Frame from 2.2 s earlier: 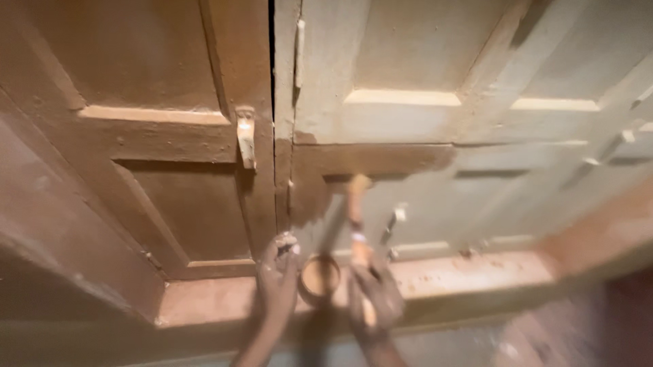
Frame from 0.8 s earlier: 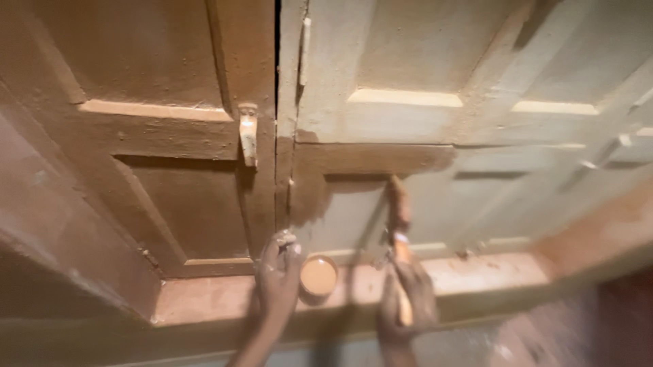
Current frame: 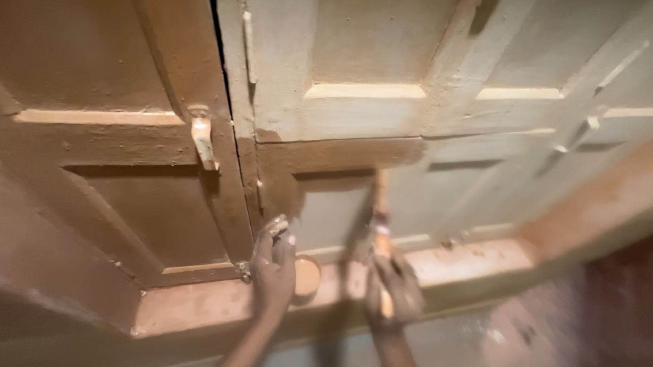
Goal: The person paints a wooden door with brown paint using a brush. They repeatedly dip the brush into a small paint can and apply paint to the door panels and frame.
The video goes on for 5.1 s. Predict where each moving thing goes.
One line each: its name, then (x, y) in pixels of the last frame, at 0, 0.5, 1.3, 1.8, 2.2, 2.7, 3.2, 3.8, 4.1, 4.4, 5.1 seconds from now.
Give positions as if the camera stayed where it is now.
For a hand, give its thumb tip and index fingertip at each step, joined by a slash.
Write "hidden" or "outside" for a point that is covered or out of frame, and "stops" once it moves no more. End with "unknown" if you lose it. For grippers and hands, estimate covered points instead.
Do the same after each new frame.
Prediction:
paintbrush with orange handle: (383, 234) (390, 229) (411, 228) (419, 225) (408, 234) (423, 227) (399, 255) (388, 258) (389, 242) (370, 261) (321, 257)
left hand: (289, 239)/(282, 220) (296, 243)/(289, 225) (299, 246)/(291, 230) (301, 248)/(293, 230) (301, 252)/(294, 238) (306, 255)/(300, 240) (301, 257)/(295, 242) (300, 260)/(294, 247) (302, 261)/(295, 247) (299, 261)/(292, 246) (285, 252)/(274, 235)
right hand: (376, 258)/(381, 252) (387, 257)/(387, 249) (403, 257)/(409, 252) (415, 255)/(421, 248) (406, 260)/(412, 253) (422, 256)/(429, 247) (401, 283)/(404, 270) (391, 278)/(394, 266) (389, 274)/(394, 265) (371, 285)/(373, 274) (330, 286)/(334, 278)

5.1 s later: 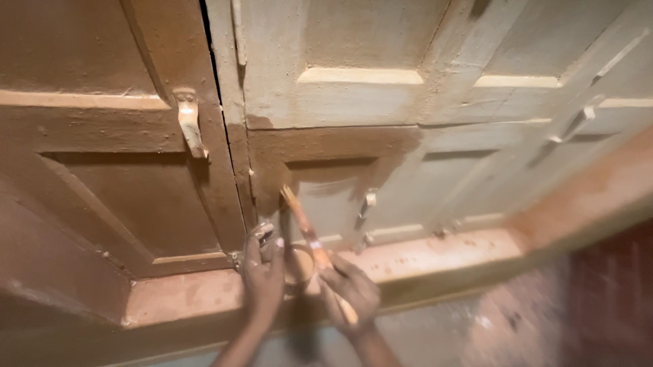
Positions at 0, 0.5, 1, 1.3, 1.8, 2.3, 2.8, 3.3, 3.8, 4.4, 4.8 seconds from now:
paintbrush with orange handle: (316, 248) (342, 238) (377, 231) (324, 241) (327, 247) (312, 251) (322, 276) (292, 262) (326, 254) (321, 300) (347, 287)
left hand: (279, 242)/(268, 225) (276, 248)/(267, 233) (274, 248)/(267, 234) (268, 250)/(259, 234) (264, 256)/(254, 238) (265, 269)/(256, 257) (261, 293)/(254, 279) (263, 303)/(257, 287) (259, 301)/(254, 287) (269, 299)/(264, 292) (274, 298)/(273, 299)
right hand: (326, 277)/(329, 268) (339, 266)/(341, 256) (376, 258)/(379, 248) (324, 271)/(324, 261) (329, 278)/(329, 271) (319, 272)/(318, 262) (329, 283)/(330, 275) (293, 262)/(299, 255) (331, 252)/(331, 248) (329, 325)/(327, 315) (371, 292)/(369, 287)

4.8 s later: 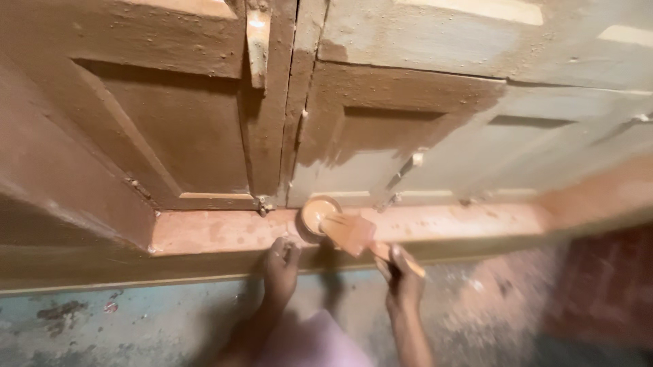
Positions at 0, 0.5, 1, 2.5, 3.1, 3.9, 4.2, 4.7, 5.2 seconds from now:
paintbrush with orange handle: (370, 244) (375, 249) (387, 249) (341, 253) (300, 226) (289, 224) (284, 234) (284, 246) (283, 244)
small open can of brown paint: (319, 218) (319, 216) (320, 216) (200, 221) (189, 218) (194, 224) stops
left hand: (296, 246)/(294, 247) (303, 225)/(294, 233) (308, 216)/(299, 226) (185, 233)/(192, 245) (202, 239)/(197, 238) (239, 260)/(238, 257) (235, 264)/(234, 261) (230, 269)/(231, 266) (230, 270)/(231, 264)
right hand: (397, 250)/(393, 246) (400, 257)/(394, 253) (420, 262)/(413, 258) (372, 267)/(366, 261) (308, 256)/(312, 244) (291, 240)/(292, 233) (286, 250)/(286, 242) (286, 259)/(288, 253) (286, 261)/(287, 254)

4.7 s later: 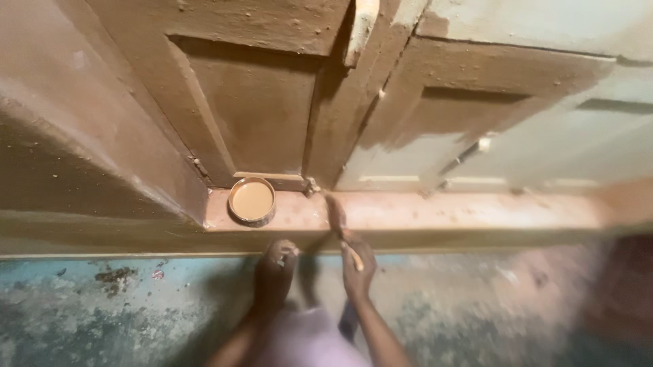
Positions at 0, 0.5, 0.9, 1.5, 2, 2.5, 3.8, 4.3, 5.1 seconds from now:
paintbrush with orange handle: (343, 231) (345, 230) (417, 220) (373, 229) (396, 207) (383, 212) (359, 225) (417, 224) (412, 224)
left hand: (291, 250)/(292, 247) (293, 251)/(292, 245) (318, 243)/(317, 238) (329, 234)/(328, 227) (341, 216)/(336, 203) (350, 205)/(343, 183) (351, 216)/(343, 196) stops
right hand: (345, 245)/(346, 238) (348, 247)/(349, 240) (415, 239)/(417, 230) (376, 252)/(372, 240) (394, 241)/(391, 232) (388, 235)/(385, 226) (361, 243)/(357, 231) (411, 237)/(414, 229) (408, 239)/(409, 230)

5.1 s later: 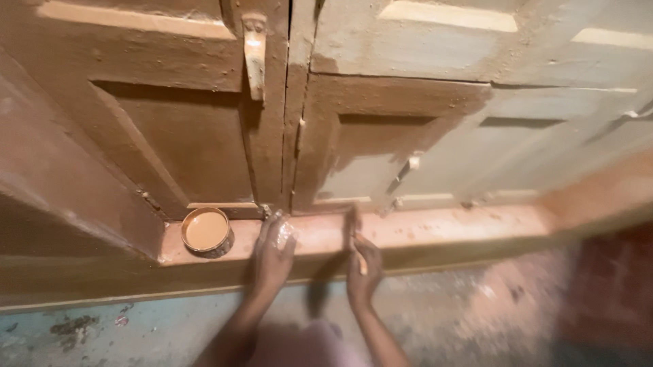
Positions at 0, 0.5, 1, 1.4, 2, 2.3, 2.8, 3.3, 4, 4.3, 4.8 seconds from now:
paintbrush with orange handle: (357, 239) (327, 240) (322, 240) (379, 232) (349, 244) (409, 235) (379, 237) (365, 236) (310, 242) (327, 240) (376, 231)
left hand: (293, 237)/(283, 217) (292, 236)/(282, 216) (293, 233)/(284, 213) (297, 230)/(290, 210) (314, 235)/(307, 216) (323, 233)/(315, 217) (336, 232)/(325, 215) (330, 230)/(320, 216) (290, 234)/(283, 218) (281, 235)/(275, 218) (300, 228)/(294, 212)
right hand: (354, 253)/(355, 244) (331, 253)/(331, 244) (325, 254)/(326, 242) (379, 243)/(382, 232) (356, 255)/(353, 246) (406, 247)/(406, 239) (380, 248)/(380, 241) (366, 250)/(365, 244) (315, 255)/(313, 248) (330, 250)/(328, 244) (369, 251)/(371, 241)

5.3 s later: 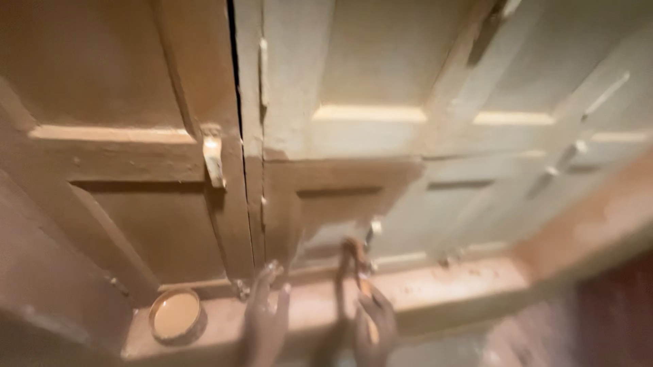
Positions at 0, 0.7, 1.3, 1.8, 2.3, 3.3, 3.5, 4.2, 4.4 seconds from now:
paintbrush with orange handle: (364, 284) (359, 279) (335, 279) (320, 285) (330, 273) (321, 292) (305, 307) (350, 301) (307, 303)
left hand: (286, 287)/(276, 267) (291, 286)/(283, 267) (286, 286)/(276, 267) (283, 296)/(270, 271) (280, 302)/(271, 282) (277, 310)/(268, 293) (278, 312)/(268, 295) (284, 308)/(276, 291) (285, 307)/(278, 289)
right hand: (363, 309)/(363, 299) (361, 304)/(360, 295) (340, 306)/(338, 299) (326, 322)/(320, 310) (334, 304)/(333, 299) (323, 321)/(324, 312) (311, 338)/(306, 323) (349, 320)/(349, 305) (312, 325)/(309, 314)

